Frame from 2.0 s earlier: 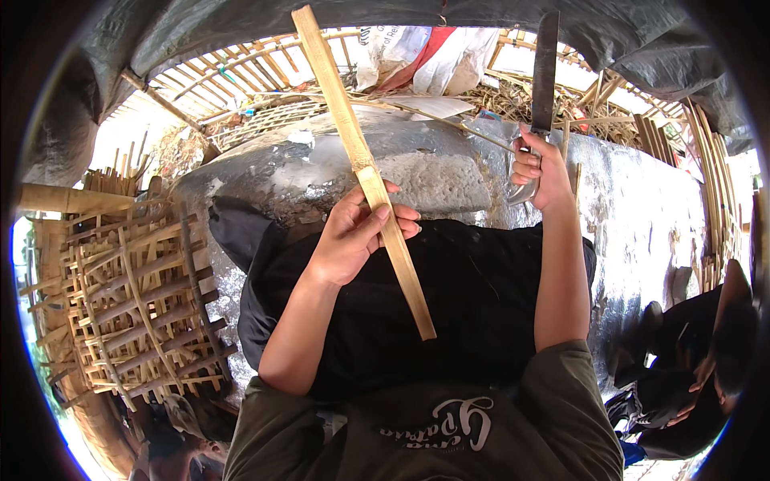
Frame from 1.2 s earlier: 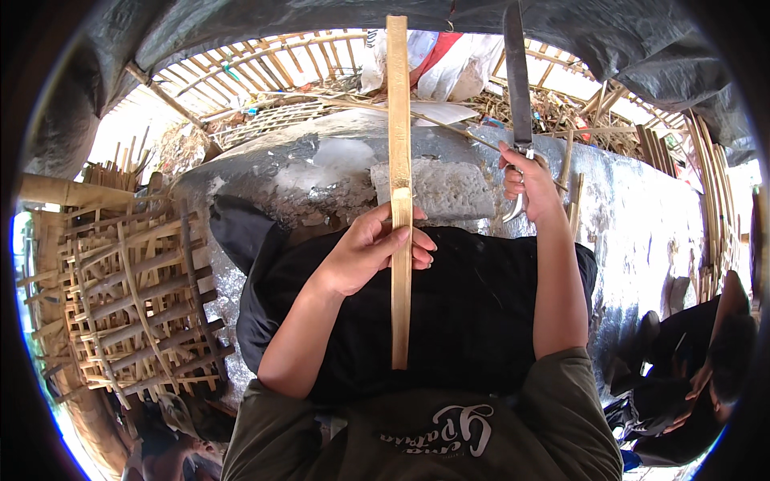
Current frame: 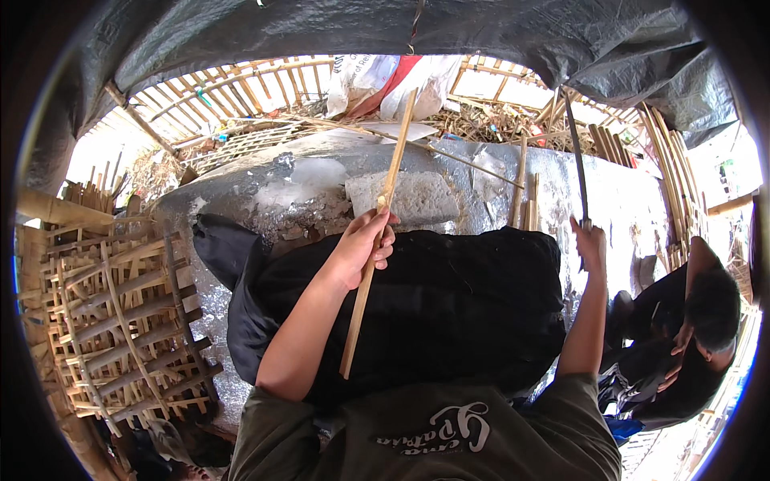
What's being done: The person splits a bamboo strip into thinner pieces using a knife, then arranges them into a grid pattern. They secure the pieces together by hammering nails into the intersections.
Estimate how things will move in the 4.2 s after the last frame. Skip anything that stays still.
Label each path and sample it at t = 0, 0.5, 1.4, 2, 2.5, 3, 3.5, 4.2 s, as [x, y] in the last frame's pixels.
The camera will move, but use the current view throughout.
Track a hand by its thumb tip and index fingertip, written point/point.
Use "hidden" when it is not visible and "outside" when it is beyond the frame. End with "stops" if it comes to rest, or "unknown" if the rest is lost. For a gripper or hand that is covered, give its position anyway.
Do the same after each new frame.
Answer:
single flat bamboo strip: [379, 222] [387, 232] [389, 232] [392, 231] [394, 237] [423, 216] [482, 185] [478, 194]
long-bladed knife: [580, 174] [579, 255] [563, 230] [550, 212] stops
left hand: [386, 207]/[394, 223] [398, 218]/[402, 230] [401, 224]/[403, 233] [401, 229]/[403, 235] [403, 223]/[408, 234] [438, 214]/[428, 201] [349, 116]/[337, 100] [321, 129]/[311, 128]
right hand: [571, 221]/[578, 230] [564, 284]/[571, 295] [531, 272]/[541, 273] [541, 281]/[550, 280] [562, 253]/[576, 239] [433, 301]/[415, 298] [456, 266]/[439, 260] [454, 262]/[438, 257]

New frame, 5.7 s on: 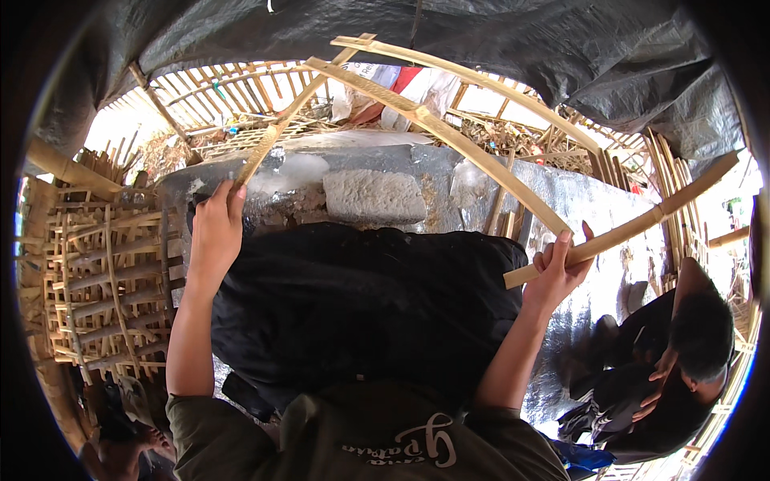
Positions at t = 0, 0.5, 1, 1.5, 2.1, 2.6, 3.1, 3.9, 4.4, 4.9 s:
single flat bamboo strip: [638, 225] [638, 217] [604, 181] [599, 193] [589, 207] [583, 216] [633, 196] [638, 190] [403, 223] [380, 240]
frame of joined bamboo strips: [421, 114] [437, 131] [454, 155] [462, 143] [447, 181] [448, 185] [460, 149] [419, 64] [435, 176] [434, 221]
left hand: [241, 188]/[233, 185] [256, 207]/[251, 205] [327, 212]/[319, 220] [331, 174]/[325, 188] [316, 199]/[303, 200] [329, 190]/[320, 202] [324, 163]/[318, 182] [294, 85]/[290, 111] [294, 173]/[286, 188] [300, 195]/[290, 208]
right hand: [566, 232]/[578, 226] [579, 233]/[582, 229] [566, 211]/[567, 212] [552, 220]/[553, 221] [531, 254]/[535, 256] [535, 261]/[536, 260] [596, 254]/[591, 246] [583, 267]/[559, 254] [437, 314]/[431, 323] [417, 329]/[433, 325]

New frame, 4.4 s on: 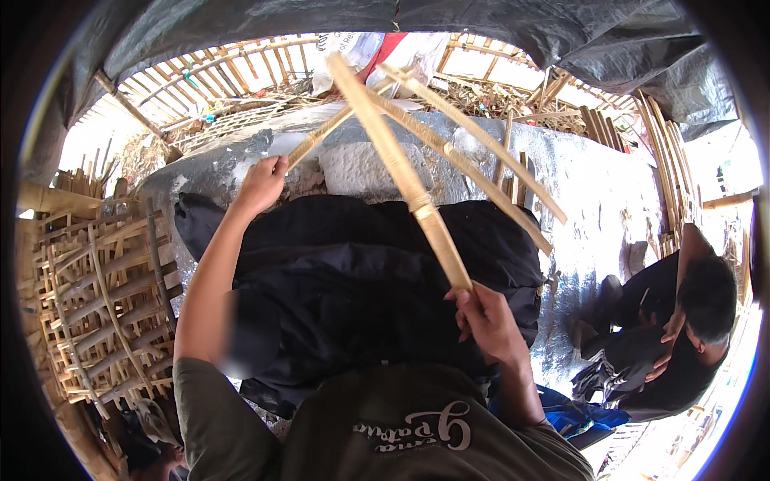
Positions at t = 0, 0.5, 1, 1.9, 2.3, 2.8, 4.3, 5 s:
single flat bamboo strip: [415, 198] [392, 219] [397, 212] [403, 209] [391, 229] [401, 230] [423, 244] [425, 240]
frame of joined bamboo strips: [445, 147] [445, 193] [432, 185] [431, 191] [427, 194] [428, 193] stops
left hand: [286, 155]/[278, 171] [295, 178]/[284, 192] [288, 180]/[284, 192] [288, 181]/[277, 195] [291, 168]/[278, 175] [340, 169]/[327, 141] [322, 177]/[336, 143] [325, 178]/[336, 143]
right hand: [462, 292]/[454, 300] [441, 309]/[457, 302] [440, 303]/[452, 294] [435, 284]/[440, 248] [440, 300]/[434, 261] [448, 299]/[442, 262] [608, 286]/[581, 282] [562, 283]/[565, 259]

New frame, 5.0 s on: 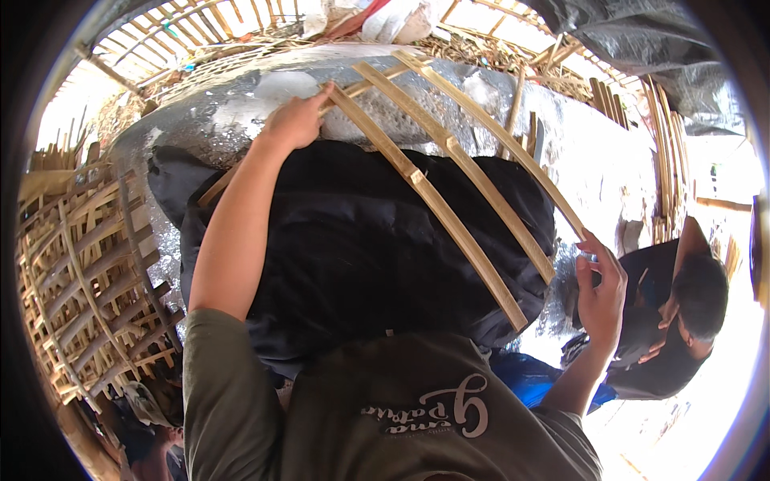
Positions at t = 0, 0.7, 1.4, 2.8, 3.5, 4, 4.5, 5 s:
left hand: [318, 121]/[333, 83] [319, 122]/[333, 84] [321, 127]/[333, 86] [327, 119]/[336, 80] [343, 101]/[335, 81] [342, 70]/[314, 94] [353, 77]/[316, 106] [350, 80]/[310, 97]
right hand: [580, 255]/[584, 231] [480, 289]/[477, 245] [478, 293]/[472, 249] [475, 288]/[477, 240] [479, 287]/[475, 244] [478, 287]/[472, 245] [477, 287]/[474, 244] [478, 294]/[481, 246]

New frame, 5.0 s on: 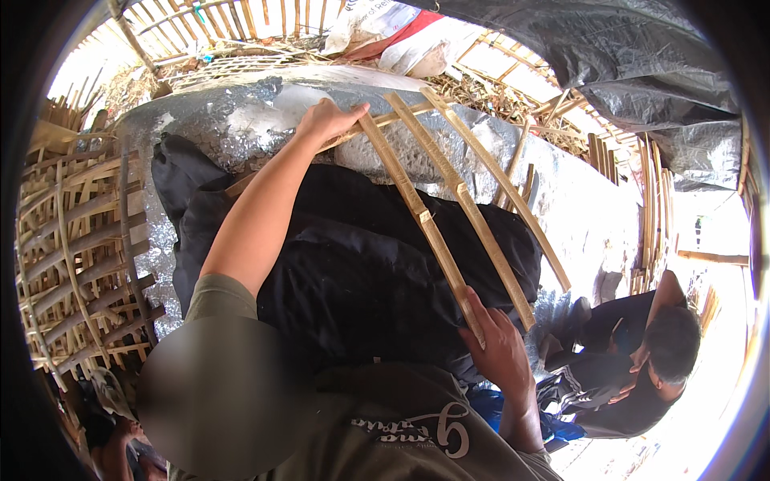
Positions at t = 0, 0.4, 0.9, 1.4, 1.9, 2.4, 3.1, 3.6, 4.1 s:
left hand: [370, 109]/[327, 118] [370, 110]/[327, 112] [369, 110]/[326, 111] [369, 111]/[326, 111] [369, 111]/[326, 111] [370, 110]/[328, 110] [370, 109]/[325, 111] [362, 100]/[325, 105] [361, 90]/[343, 108]
right hand: [465, 333]/[474, 289] [483, 321]/[499, 285] [518, 301]/[529, 278] [521, 300]/[525, 280] [522, 301]/[531, 277] [467, 352]/[480, 298] [466, 338]/[469, 302] stops

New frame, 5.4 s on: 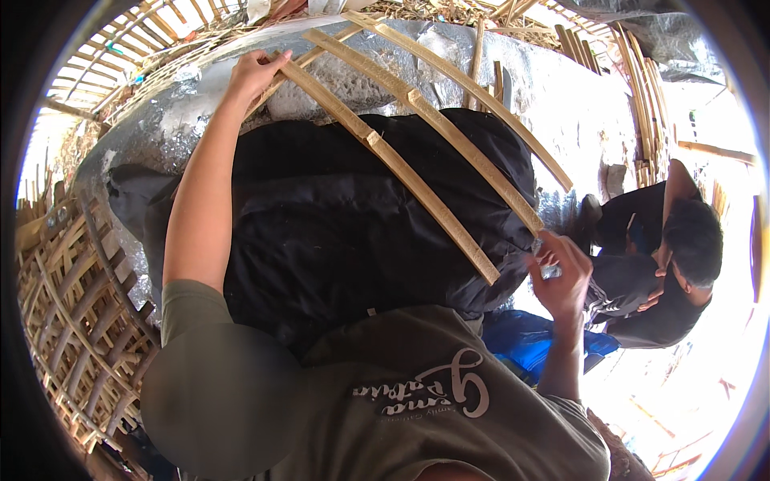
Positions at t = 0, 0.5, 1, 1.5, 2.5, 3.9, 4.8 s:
single flat bamboo strip: [391, 156] [386, 158] [376, 164] [373, 165] [365, 172] [374, 169] [387, 159]
left hand: [292, 54]/[271, 71] [289, 55]/[268, 72] [282, 57]/[264, 74] [281, 59]/[261, 78] [277, 60]/[261, 78] [281, 59]/[261, 78] [290, 57]/[269, 76]
right hand: [533, 250]/[543, 231] [584, 221]/[584, 216] [515, 223]/[517, 219] [513, 203]/[511, 199] [522, 141]/[526, 136] [559, 124]/[557, 123] [526, 231]/[528, 225]

